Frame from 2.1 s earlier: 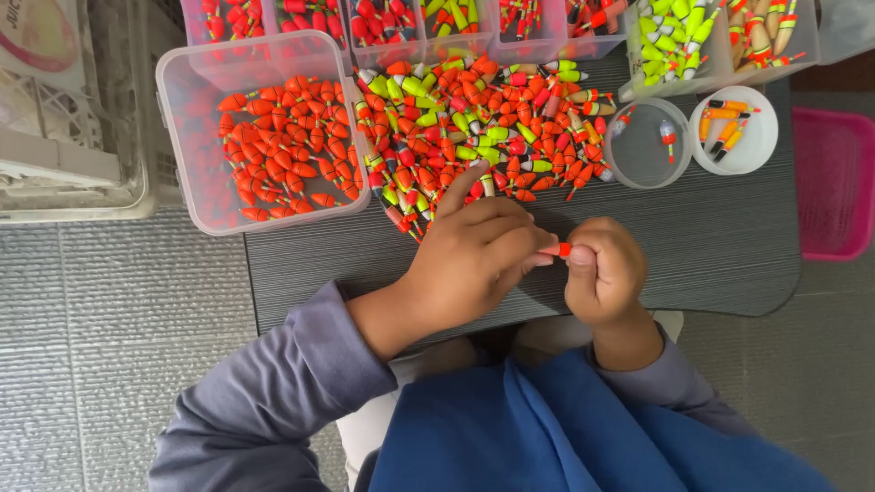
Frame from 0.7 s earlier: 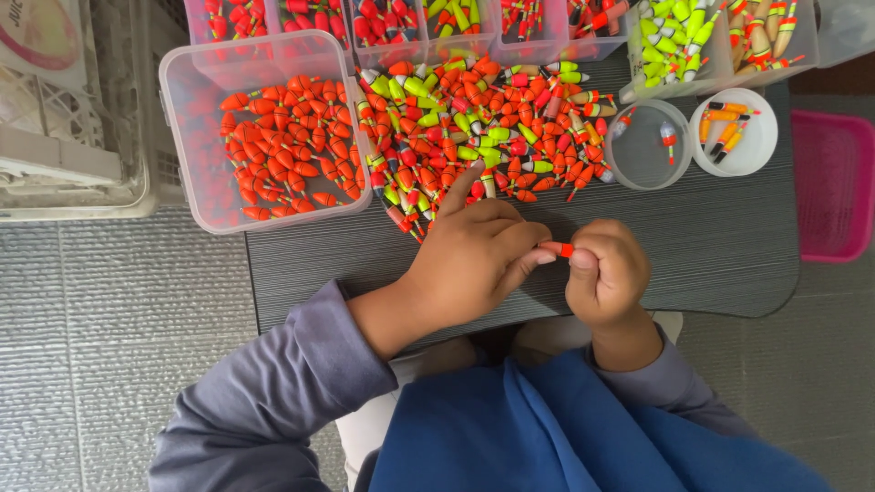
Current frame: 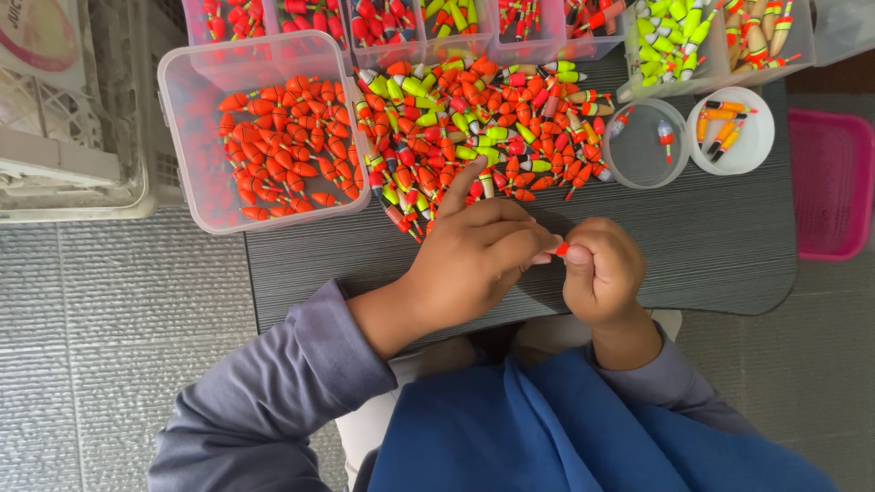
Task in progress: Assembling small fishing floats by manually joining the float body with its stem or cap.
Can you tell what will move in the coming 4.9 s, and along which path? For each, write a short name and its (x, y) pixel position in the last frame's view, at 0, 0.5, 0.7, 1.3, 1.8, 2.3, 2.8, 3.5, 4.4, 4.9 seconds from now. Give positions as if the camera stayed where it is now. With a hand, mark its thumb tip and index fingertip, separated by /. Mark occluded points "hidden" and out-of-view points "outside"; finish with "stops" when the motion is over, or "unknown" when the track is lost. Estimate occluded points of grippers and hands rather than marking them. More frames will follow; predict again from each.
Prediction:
salmon-pink float with red band: (559, 250) (550, 243) (556, 218) hidden hidden hidden hidden hidden hidden hidden
slim yellow float with red tip: hidden hidden hidden hidden hidden (534, 241) (542, 248) stops
left hand: (556, 255)/(554, 242) (550, 246)/(546, 230) (556, 252)/(553, 198) (549, 294)/(552, 291) (511, 207)/(524, 193) (531, 233)/(528, 231) (545, 243)/(539, 244) (551, 252)/(549, 242) (549, 247)/(544, 238) (555, 256)/(548, 242)
right hand: (580, 240)/(563, 252) (572, 232)/(555, 255) (581, 212)/(565, 232) (558, 129)/(556, 110) (536, 146)/(546, 131) (552, 239)/(535, 233) (568, 246)/(546, 234) (579, 246)/(549, 235) (577, 249)/(549, 240) (578, 253)/(552, 245)

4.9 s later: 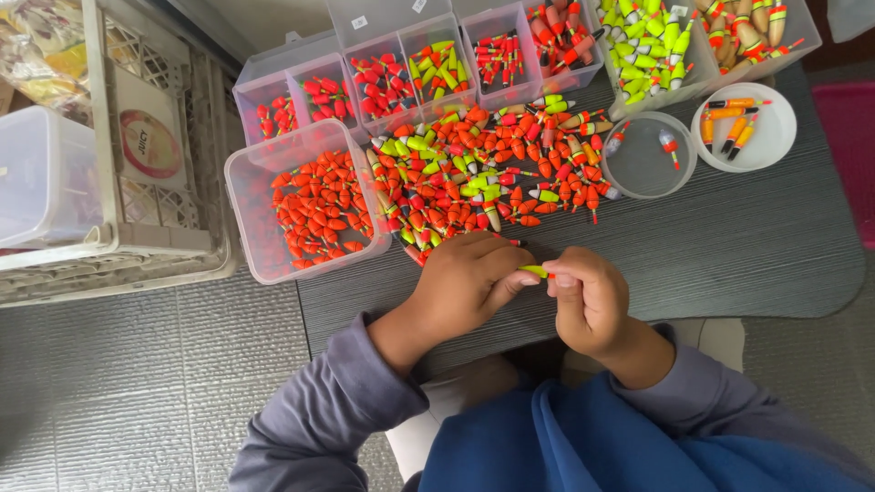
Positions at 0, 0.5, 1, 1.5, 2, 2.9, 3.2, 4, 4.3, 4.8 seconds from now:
left hand: (535, 276)/(533, 263) (532, 272)/(531, 261) (533, 272)/(533, 263) (534, 273)/(536, 260) (537, 274)/(534, 260) (546, 350)/(548, 335) (549, 338)/(561, 306) (552, 264)/(559, 236) (564, 238)/(571, 257) (561, 247)/(572, 244)
right hand: (569, 270)/(545, 265) (570, 270)/(545, 263) (569, 269)/(545, 262) (567, 268)/(542, 261) (568, 266)/(545, 258) (452, 100)/(448, 81) (416, 162)/(417, 147) (583, 245)/(583, 234) (597, 245)/(588, 254) (586, 249)/(574, 270)

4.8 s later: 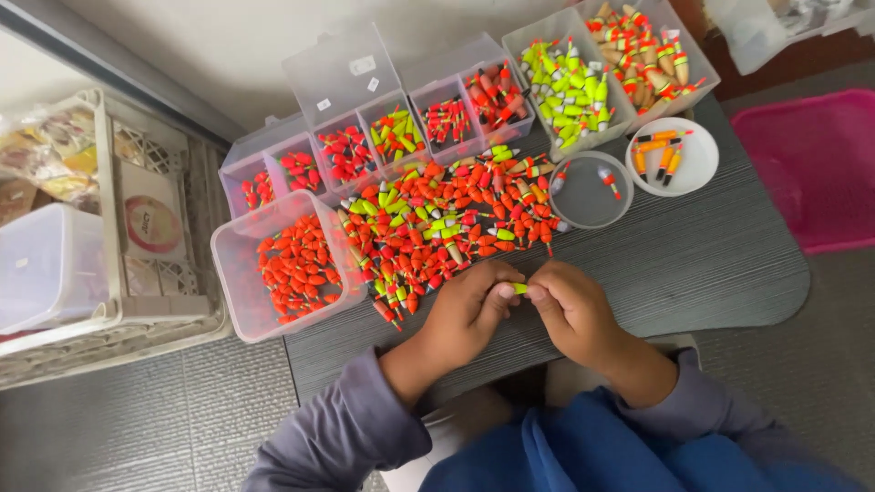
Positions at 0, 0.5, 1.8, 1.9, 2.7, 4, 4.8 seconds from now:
left hand: (510, 283)/(522, 279) (527, 303)/(521, 283) (508, 285)/(517, 284) (511, 287)/(517, 284) (520, 291)/(519, 275) stops

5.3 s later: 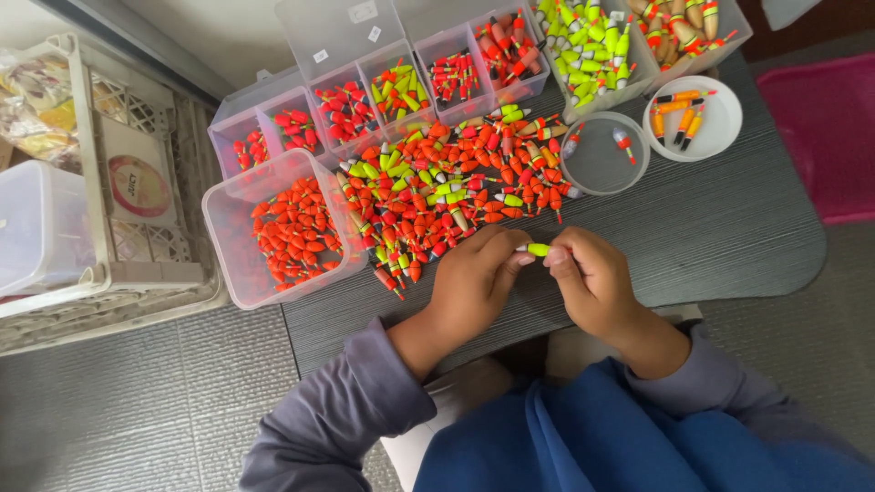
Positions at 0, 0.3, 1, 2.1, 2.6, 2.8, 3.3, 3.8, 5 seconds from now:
plump yellow float with white end: (536, 249) (610, 105) hidden hidden hidden hidden hidden hidden hidden
left hand: (530, 252)/(527, 246) (544, 287)/(549, 271) (542, 297)/(550, 286) (536, 267)/(531, 261) (525, 263)/(530, 262) (534, 264)/(533, 250) (532, 262)/(533, 249) stops
right hand: (558, 243)/(550, 264) (635, 116)/(644, 133) (457, 196)/(462, 185) (562, 252)/(552, 270) (561, 254)/(550, 275) (564, 249)/(551, 272) (561, 250)/(550, 272) (562, 250)/(548, 268) (558, 249)/(544, 267)

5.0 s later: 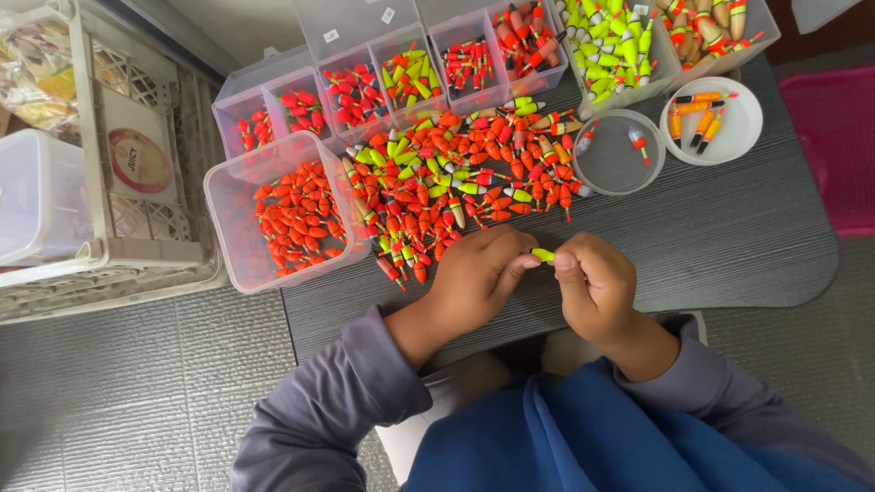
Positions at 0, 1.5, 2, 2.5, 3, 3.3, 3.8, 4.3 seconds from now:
plump yellow float with white end: (541, 254) (544, 259) (538, 256) (565, 205) hidden hidden hidden hidden
left hand: (536, 257)/(537, 250) (525, 259)/(533, 261) (526, 256)/(530, 253) (537, 259)/(520, 229) (543, 274)/(545, 263) (544, 274)/(546, 263) (523, 239)/(527, 252) (549, 266)/(539, 250)
right hand: (566, 249)/(550, 267) (570, 252)/(553, 270) (562, 249)/(545, 265) (591, 201)/(577, 221) (553, 161)/(565, 147) (544, 166)/(556, 148) (539, 262)/(532, 243) (561, 257)/(552, 273)

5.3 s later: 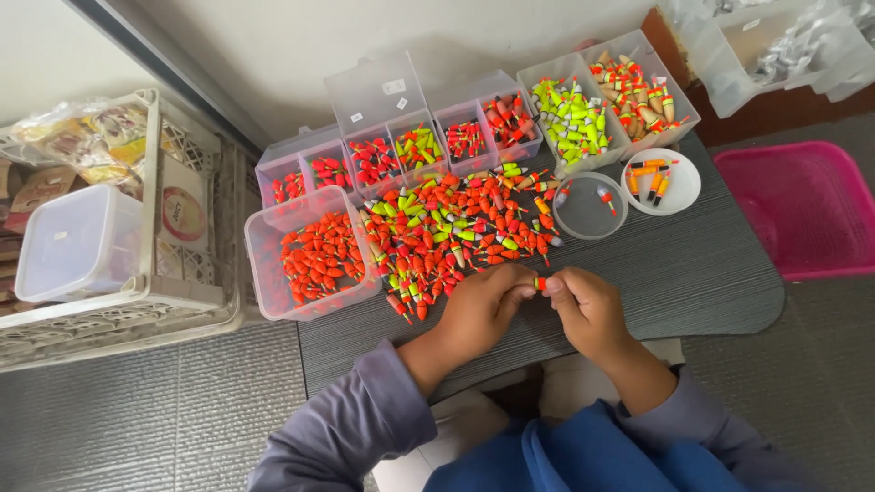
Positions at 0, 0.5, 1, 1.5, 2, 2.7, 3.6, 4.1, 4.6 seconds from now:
left hand: (534, 290)/(534, 283) (528, 284)/(535, 283) (530, 280)/(535, 277) (531, 285)/(541, 276) (528, 283)/(532, 279) (528, 282)/(533, 284) (542, 317)/(542, 307) (525, 282)/(518, 260) (536, 283)/(542, 285)
right hand: (552, 276)/(545, 296) (553, 278)/(546, 298) (557, 279)/(547, 299) (565, 278)/(554, 299) (553, 282)/(547, 297) (555, 280)/(547, 296) (563, 221)/(562, 211) (538, 259)/(554, 261) (549, 278)/(546, 295)

